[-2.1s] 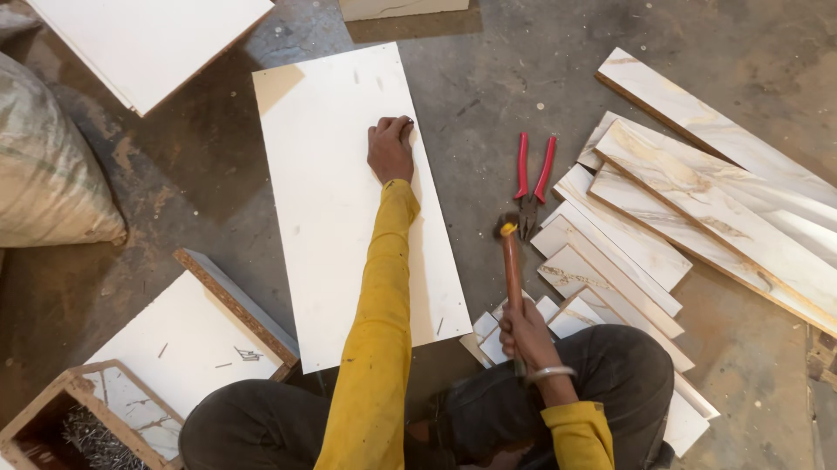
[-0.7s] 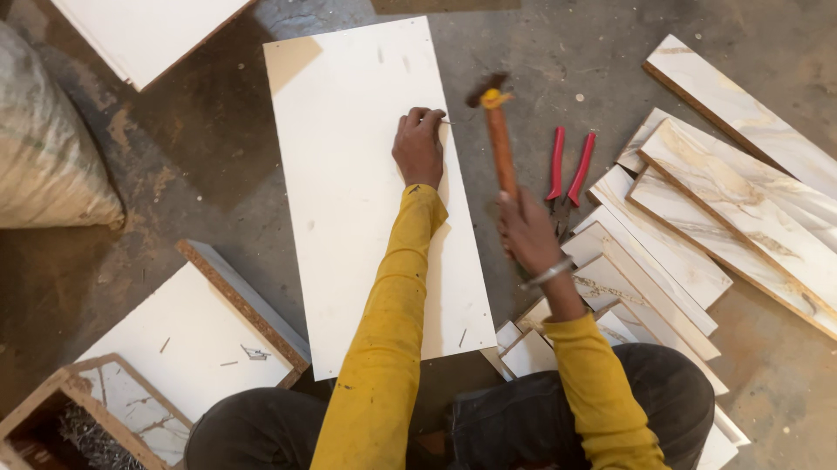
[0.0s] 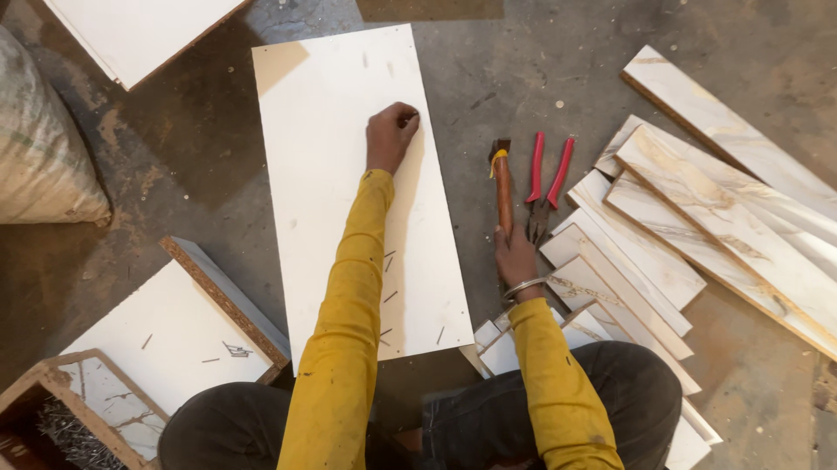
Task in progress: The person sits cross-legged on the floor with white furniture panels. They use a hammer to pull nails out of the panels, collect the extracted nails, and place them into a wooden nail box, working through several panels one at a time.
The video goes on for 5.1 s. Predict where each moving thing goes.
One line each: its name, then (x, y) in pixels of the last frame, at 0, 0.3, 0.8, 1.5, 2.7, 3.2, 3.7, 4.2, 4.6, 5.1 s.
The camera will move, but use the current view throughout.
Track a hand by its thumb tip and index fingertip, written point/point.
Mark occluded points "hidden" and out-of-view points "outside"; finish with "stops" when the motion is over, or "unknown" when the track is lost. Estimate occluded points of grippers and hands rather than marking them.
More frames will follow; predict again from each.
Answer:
wooden-handled hammer: (505, 202) (500, 200) (485, 188) (456, 142) (491, 129) (573, 150) (508, 145) (472, 145) (509, 253) (509, 258)
single steel nail: (408, 120) (424, 116) (420, 117) (423, 116) (426, 118) (426, 118) (426, 118) hidden hidden hidden
left hand: (417, 114)/(414, 113) (420, 117)/(420, 115) (417, 117)/(417, 117) (421, 117)/(421, 117) (400, 113)/(388, 88) (393, 119)/(386, 99) (391, 116)/(385, 100) (398, 114)/(398, 97) (399, 207)/(408, 199) (395, 230)/(396, 228)
right hand: (497, 224)/(506, 229) (492, 222)/(501, 229) (484, 218)/(478, 229) (461, 181)/(457, 199) (485, 183)/(486, 192) (513, 172)/(505, 183) (505, 174)/(499, 180) (486, 179)/(494, 184) (503, 273)/(509, 276) (492, 283)/(498, 288)

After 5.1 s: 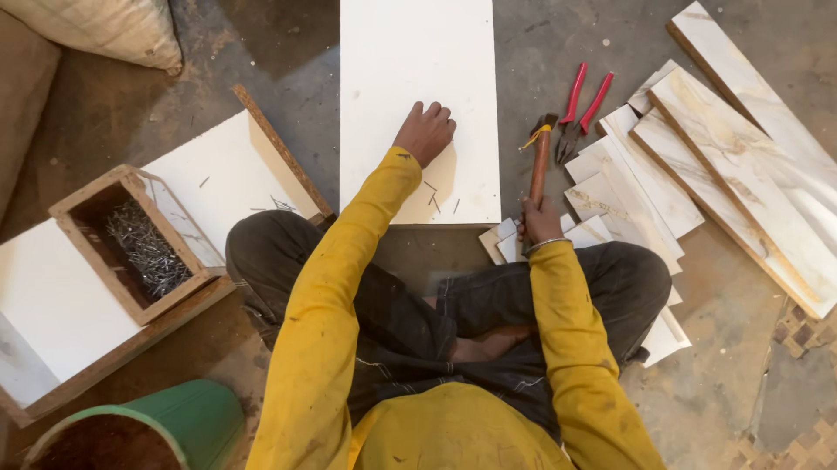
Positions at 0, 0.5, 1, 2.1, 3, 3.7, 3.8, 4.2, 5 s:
wooden-handled hammer: (538, 172) (545, 170) hidden (531, 146) (534, 145) (509, 159) (508, 158) (513, 160) (516, 158)
single steel nail: (447, 117) (480, 90) (476, 120) (486, 111) stops
left hand: (441, 130)/(442, 128) (489, 98)/(478, 98) (472, 121)/(471, 127) (482, 116)/(483, 114) stops
right hand: (519, 192)/(522, 200) (535, 185)/(533, 194) (611, 74)/(599, 76) (521, 178)/(528, 181) (518, 185)/(512, 191) (511, 197)/(499, 205) (513, 199)/(501, 207) (521, 198)/(513, 209) (524, 197)/(519, 208)

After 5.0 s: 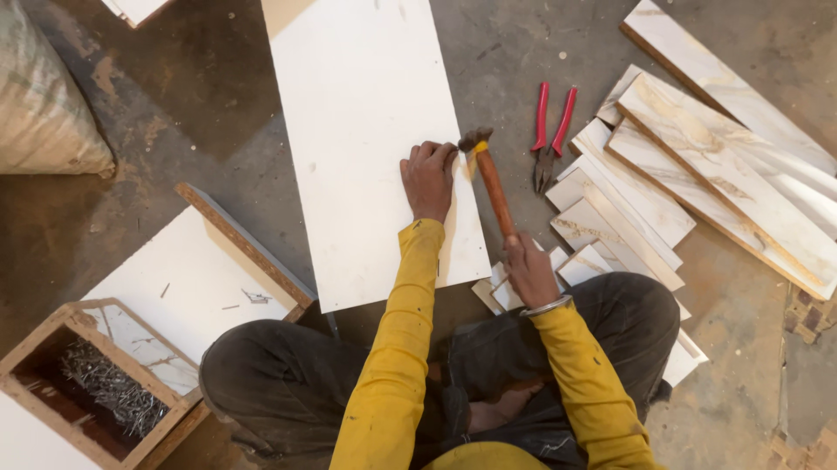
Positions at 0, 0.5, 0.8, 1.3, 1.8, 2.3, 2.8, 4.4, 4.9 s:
wooden-handled hammer: (496, 196) (498, 190) (499, 185) (499, 184) (780, 158) (539, 161) (555, 167) hidden (504, 231)
left hand: (453, 152)/(452, 148) (420, 147)/(419, 140) (419, 149)/(419, 139) (419, 148)/(419, 137) (417, 148)/(415, 139) (413, 149)/(413, 146) (416, 148)/(415, 143) (418, 283)/(412, 261) (417, 252)/(406, 231)
right hand: (513, 237)/(509, 247) (511, 237)/(513, 243) (515, 230)/(513, 238) (511, 232)/(515, 239) (683, 181)/(651, 183) (538, 226)/(541, 230) (545, 219)/(541, 228) (478, 237)/(479, 230) (519, 252)/(528, 240)

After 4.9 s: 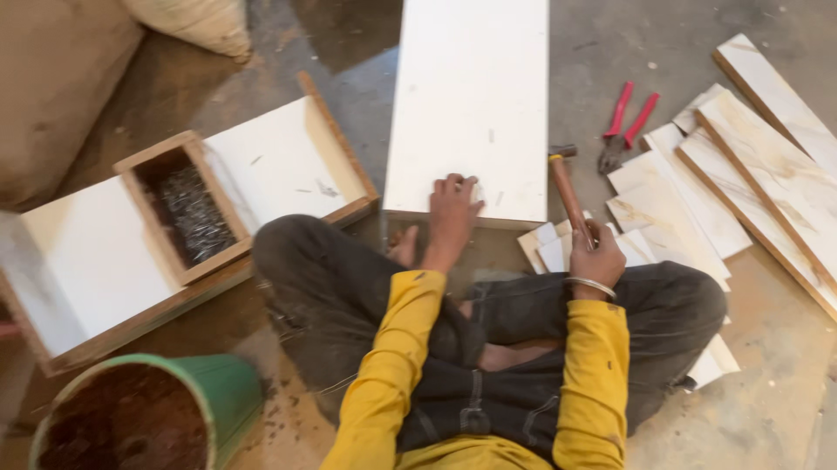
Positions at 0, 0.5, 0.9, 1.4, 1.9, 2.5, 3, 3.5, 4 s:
wooden-handled hammer: (570, 202) (581, 256) (574, 250) (576, 248) stops
small bunch of loose nails: hidden (490, 193) (490, 193) (490, 193) (490, 193) (487, 175) (487, 174) (476, 176) (465, 166)
left hand: (481, 204)/(477, 180) (475, 189)/(476, 184) (474, 171)/(469, 168) (402, 148)/(402, 143) (483, 161)/(475, 143) (530, 182)/(514, 128) (492, 177)/(496, 157) (476, 186)/(479, 185) (472, 177)/(472, 164)
right hand: (580, 225)/(591, 217) (591, 303)/(606, 281) (576, 264)/(596, 258) (574, 272)/(598, 261) (580, 270)/(598, 257) (580, 269)/(597, 257) (580, 269)/(597, 257) (579, 269)/(598, 254) (581, 263)/(612, 239)

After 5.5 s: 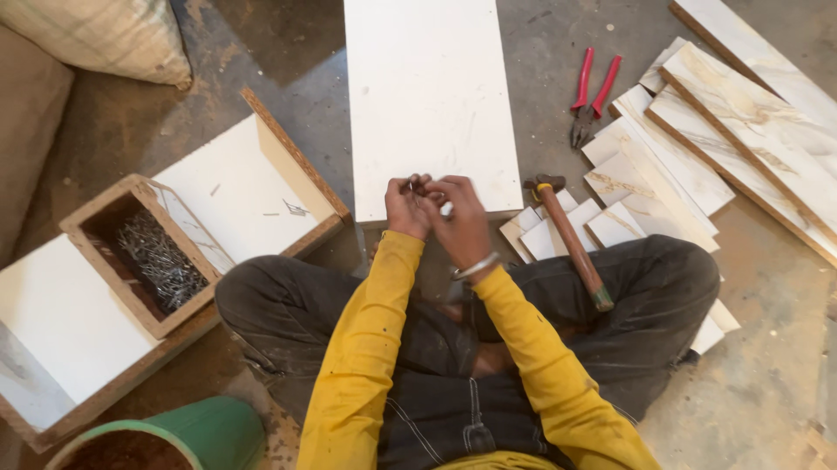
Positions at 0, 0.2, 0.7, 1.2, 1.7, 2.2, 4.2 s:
white assembled panel box: (429, 89) (429, 89) (430, 78) (443, 89) (480, 65) outside outside
small bunch of loose nails: (418, 193) (386, 188) hidden hidden hidden hidden hidden
left hand: (407, 175)/(413, 179) (370, 155)/(380, 169) (362, 115)/(374, 115) (354, 119)/(367, 126) (382, 102)/(386, 111) outside (433, 67)/(434, 83)
right hand: (431, 201)/(439, 188) (480, 187)/(502, 166) (500, 166)/(501, 164) (533, 177)/(522, 162) (570, 179)/(560, 158) outside unknown

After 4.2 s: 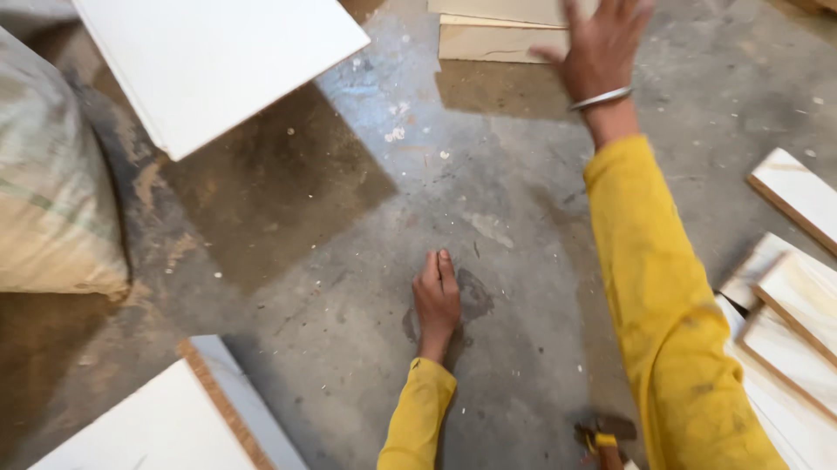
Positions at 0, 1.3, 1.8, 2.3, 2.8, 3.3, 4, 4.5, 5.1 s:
thin white rectangular panel: (209, 52) (268, 19) (358, 67) (422, 204) (272, 320) (282, 307) (296, 280) (297, 284) (293, 295)
small bunch of loose nails: hidden outside (310, 468) outside outside outside stops
handful of steel nails: hidden hidden hidden hidden hidden hidden hidden outside (161, 464)
left hand: (444, 254)/(446, 268) (350, 446)/(336, 378) (325, 408)/(314, 380) outside outside/(150, 465) outside outside outside (127, 457)/(135, 440)

